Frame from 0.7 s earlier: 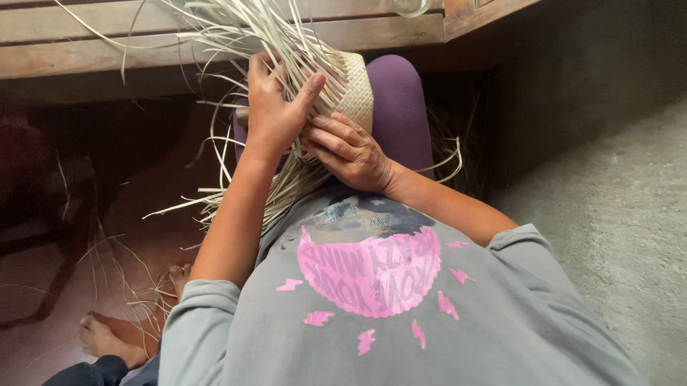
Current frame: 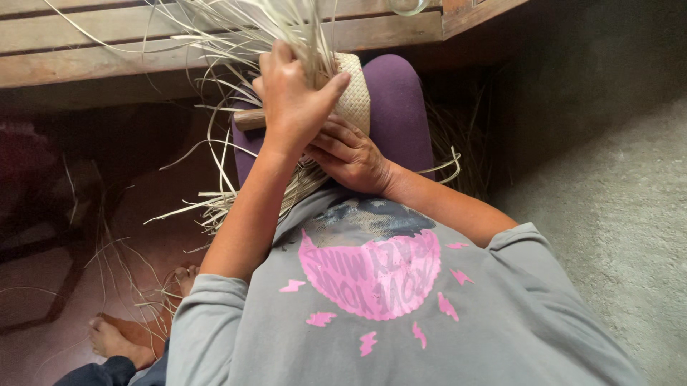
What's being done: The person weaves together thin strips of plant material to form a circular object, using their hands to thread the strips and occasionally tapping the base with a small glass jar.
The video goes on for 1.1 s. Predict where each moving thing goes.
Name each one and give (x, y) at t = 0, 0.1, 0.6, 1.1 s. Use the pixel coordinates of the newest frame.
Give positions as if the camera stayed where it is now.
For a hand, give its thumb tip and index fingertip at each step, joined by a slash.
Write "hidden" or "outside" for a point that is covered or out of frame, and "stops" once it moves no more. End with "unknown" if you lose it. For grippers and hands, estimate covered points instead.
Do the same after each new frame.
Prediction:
woven straw piece with loose strips on a round mold: (343, 94) (347, 96) (322, 122) (321, 121)
left hand: (347, 75)/(324, 68) (353, 64)/(329, 56) (448, 20)/(444, 37) (318, 137)/(284, 79)
right hand: (314, 155)/(304, 150) (313, 155)/(305, 151) (333, 104)/(331, 61) (297, 122)/(307, 115)

